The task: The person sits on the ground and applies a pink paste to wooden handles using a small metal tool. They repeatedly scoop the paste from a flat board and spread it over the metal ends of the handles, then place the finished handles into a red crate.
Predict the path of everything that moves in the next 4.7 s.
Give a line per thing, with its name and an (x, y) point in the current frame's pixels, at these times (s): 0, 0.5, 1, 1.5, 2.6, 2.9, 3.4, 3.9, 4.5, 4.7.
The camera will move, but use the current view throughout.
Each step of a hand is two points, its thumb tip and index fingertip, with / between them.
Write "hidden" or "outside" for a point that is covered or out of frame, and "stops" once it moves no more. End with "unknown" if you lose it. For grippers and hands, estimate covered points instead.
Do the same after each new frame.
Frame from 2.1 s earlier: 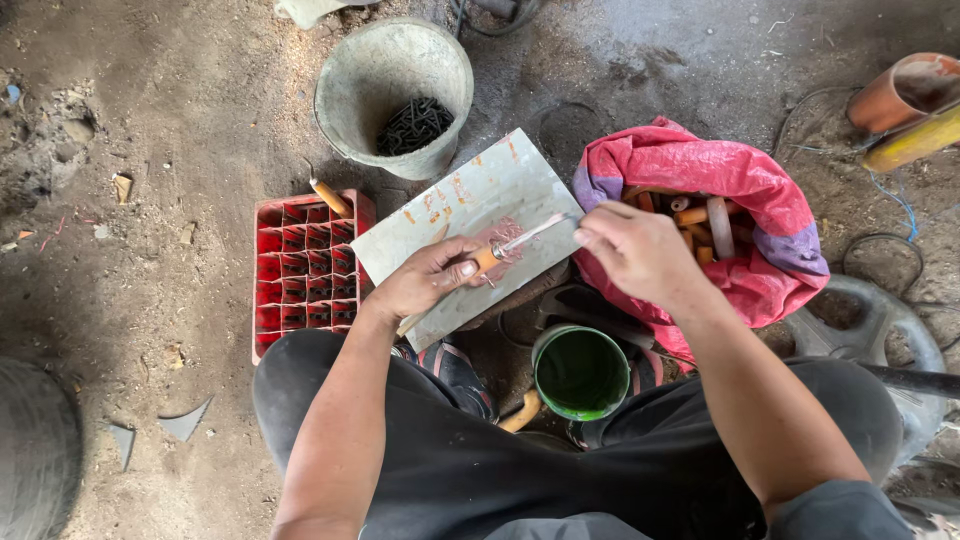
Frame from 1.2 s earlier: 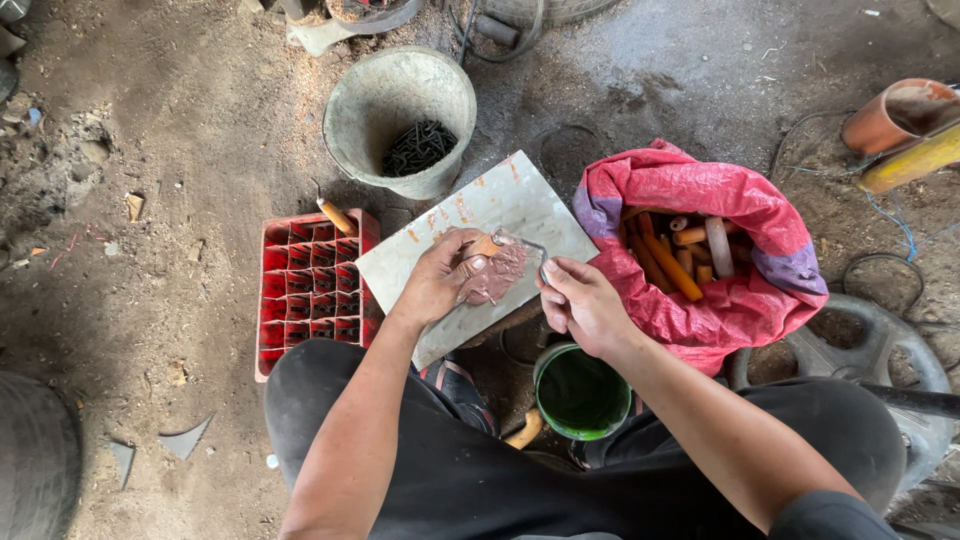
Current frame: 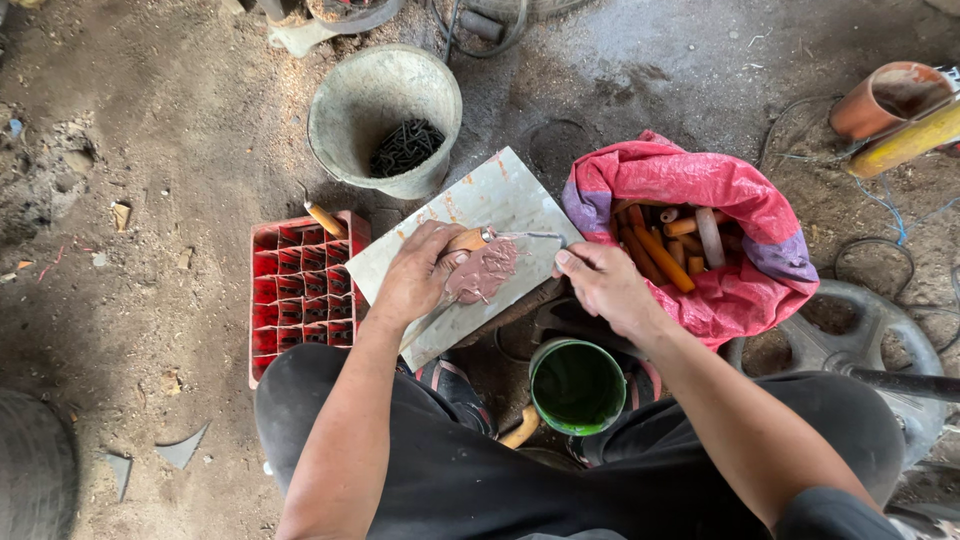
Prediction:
orange wooden handle: (459, 245) (473, 278) (468, 299) (469, 304) (470, 261) (472, 260) (470, 254) (483, 268) (470, 250) (461, 257)
bent metal tool blade: (549, 235) (530, 257) (529, 273) (526, 275) (533, 245) (536, 245) (529, 256) (535, 247) (541, 252) (551, 251)
left hand: (463, 257)/(460, 228) (474, 276)/(486, 261) (478, 307)/(495, 291) (478, 292)/(498, 287) (473, 267)/(482, 244) (476, 264)/(486, 244) (475, 258)/(479, 241) (491, 259)/(503, 246) (476, 257)/(479, 233) (463, 271)/(475, 244)
right hand: (561, 255)/(558, 278) (540, 275)/(553, 274) (546, 288)/(551, 282) (538, 290)/(548, 289) (546, 264)/(538, 284) (546, 265)/(538, 282) (538, 276)/(532, 295) (538, 268)/(528, 284) (555, 271)/(548, 289) (566, 270)/(566, 291)

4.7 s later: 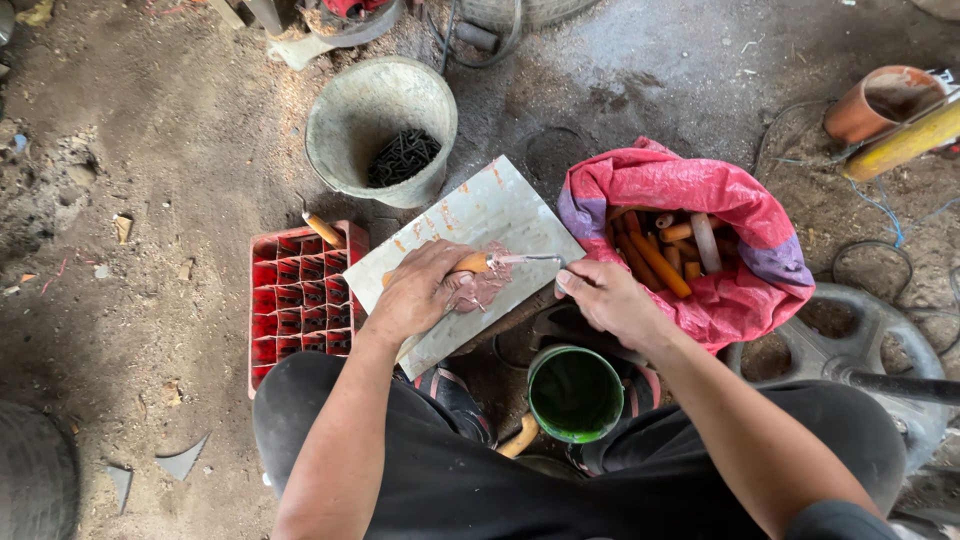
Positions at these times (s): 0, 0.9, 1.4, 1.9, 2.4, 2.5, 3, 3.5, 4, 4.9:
orange wooden handle: (456, 266) (470, 308) (470, 295) (457, 267) (461, 266) (463, 266) (465, 265) (472, 262) (474, 274) (469, 285)
bent metal tool blade: (546, 258) (527, 293) (534, 272) (540, 241) (522, 255) (524, 254) (525, 259) (523, 253) (530, 258) (536, 273)
left hand: (458, 279)/(470, 252) (486, 324)/(496, 295) (482, 310)/(488, 290) (459, 285)/(467, 250) (465, 282)/(469, 250) (469, 280)/(472, 251) (474, 276)/(474, 250) (481, 272)/(484, 250) (482, 270)/(487, 254) (472, 296)/(481, 269)
right hand: (561, 277)/(562, 298) (544, 306)/(552, 303) (553, 289)/(561, 285) (558, 260)/(552, 283) (534, 271)/(530, 295) (535, 271)/(531, 294) (533, 278)/(527, 298) (533, 271)/(526, 290) (530, 280)/(520, 292) (552, 292)/(566, 293)

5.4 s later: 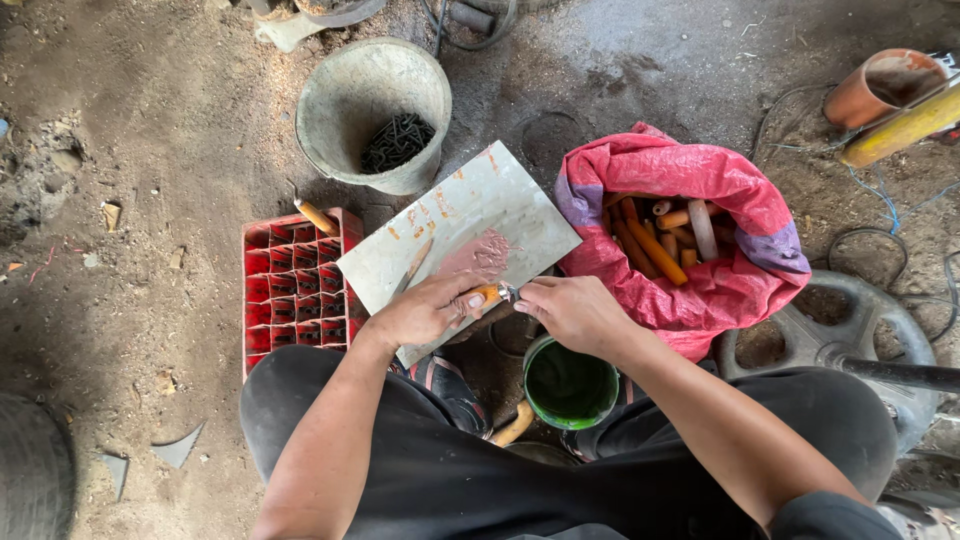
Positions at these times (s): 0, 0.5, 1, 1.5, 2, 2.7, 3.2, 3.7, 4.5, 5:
orange wooden handle: (474, 300) (477, 305) (456, 304) (457, 296) (457, 299) (462, 281) (458, 282) (462, 277) (469, 294) (473, 302)
bent metal tool blade: (513, 295) (519, 293) (550, 257) (527, 257) (531, 242) (528, 257) (542, 255) (551, 243) (519, 284) (533, 276)
left hand: (481, 299)/(491, 287) (486, 306)/(498, 302) (466, 291)/(488, 286) (450, 254)/(486, 261) (449, 253)/(486, 268) (460, 263)/(482, 257) (457, 268)/(480, 261) (460, 266)/(478, 255) (491, 320)/(495, 275) (483, 289)/(498, 275)
right hand: (520, 308)/(530, 304) (526, 304)/(537, 298) (568, 270)/(582, 266) (540, 276)/(534, 293) (541, 261)/(535, 277) (549, 263)/(555, 287) (565, 261)/(570, 283) (563, 264)/(578, 268) (523, 298)/(538, 296) (543, 295)/(558, 290)

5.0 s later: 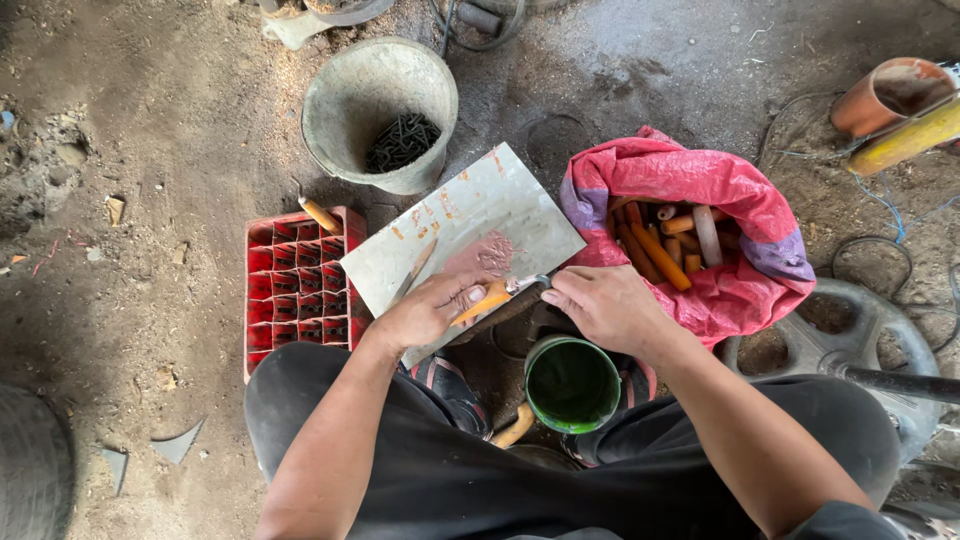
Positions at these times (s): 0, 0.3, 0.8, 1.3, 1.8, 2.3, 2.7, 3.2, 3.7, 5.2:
orange wooden handle: (477, 305) (476, 311) (421, 309) (416, 272) (423, 259) (460, 250) (469, 252) (480, 283) (480, 300) (487, 307)
bent metal tool blade: (537, 279) (524, 294) (510, 266) (524, 270) (513, 255) (527, 240) (548, 232) (529, 268) (525, 289) (533, 295)
left hand: (487, 292)/(502, 277) (482, 291)/(501, 290) (437, 315)/(435, 310) (427, 281)/(412, 264) (430, 269)/(426, 247) (469, 263)/(464, 234) (474, 264)/(473, 236) (483, 288)/(492, 272) (496, 320)/(494, 291) (495, 296)/(510, 288)
right hand: (547, 298)/(562, 294) (526, 309)/(544, 305) (522, 276)/(531, 283) (519, 274)/(533, 283) (526, 263)/(531, 280) (544, 251)/(545, 272) (555, 252)/(565, 264) (539, 288)/(556, 287) (530, 304)/(549, 300) (537, 311)/(547, 302)

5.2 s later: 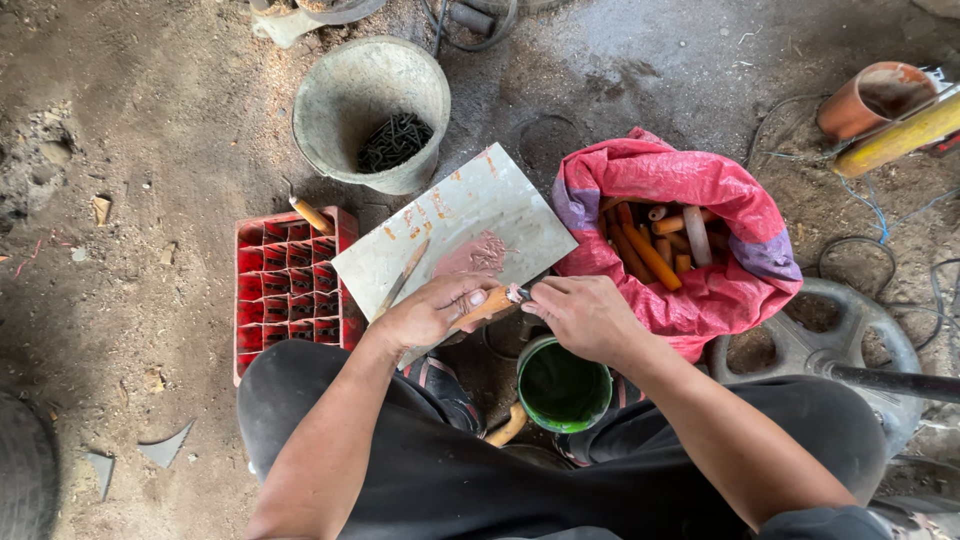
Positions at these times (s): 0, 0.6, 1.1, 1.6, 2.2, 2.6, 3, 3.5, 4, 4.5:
orange wooden handle: (480, 307) (509, 274) (496, 264) (497, 311) (493, 307) (498, 290) (495, 284) (479, 246) (488, 249) (493, 242)
bent metal tool blade: (525, 295) (494, 175) (458, 189) (451, 202) (454, 204) (474, 186) (454, 191) (459, 196) (472, 203) (478, 207)
left hand: (487, 297)/(503, 289) (502, 232)/(502, 221) (513, 250)/(488, 199) (500, 270)/(472, 226) (511, 271)/(476, 234) (503, 259)/(461, 182) (499, 264)/(441, 186) (503, 252)/(435, 180) (509, 260)/(439, 182) (511, 253)/(494, 214)
right hand: (529, 311)/(539, 302) (499, 278)/(494, 275) (491, 295)/(499, 277) (516, 290)/(484, 292) (519, 279)/(479, 314) (508, 277)/(484, 275) (508, 265)/(479, 270) (526, 248)/(512, 214) stops

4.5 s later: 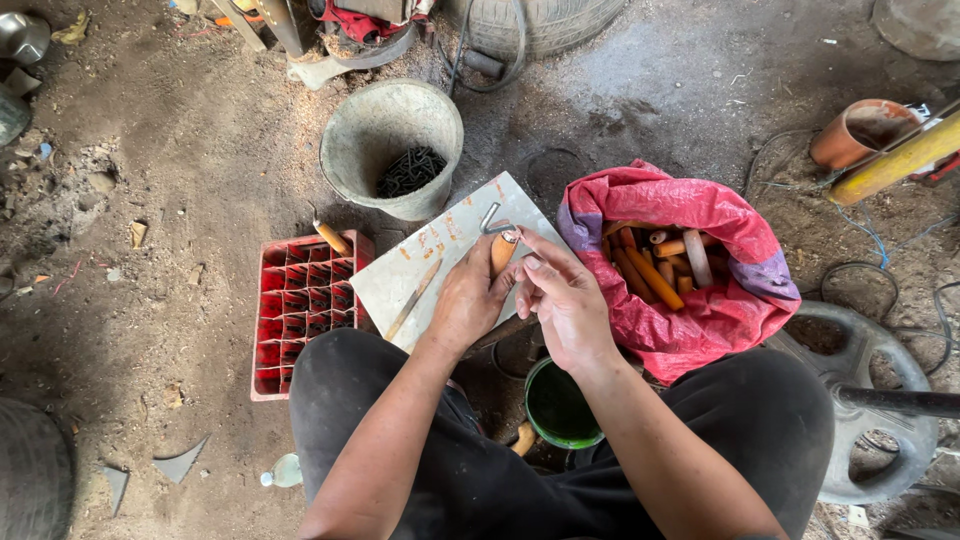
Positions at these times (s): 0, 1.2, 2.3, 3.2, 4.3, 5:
orange wooden handle: (501, 256) (509, 257) (506, 259) (416, 224) (404, 224) (502, 263)
bent metal tool blade: (487, 224) (528, 227) (550, 227) (435, 174) (425, 172) (484, 194)
left hand: (518, 266)/(503, 231) (518, 279)/(500, 226) (524, 276)/(501, 220) (444, 225)/(398, 197) (412, 233)/(410, 234) (523, 276)/(488, 258)
right hand: (532, 262)/(516, 235) (527, 272)/(524, 235) (528, 270)/(524, 232) (529, 286)/(526, 260) (553, 272)/(547, 261) (510, 302)/(497, 287)

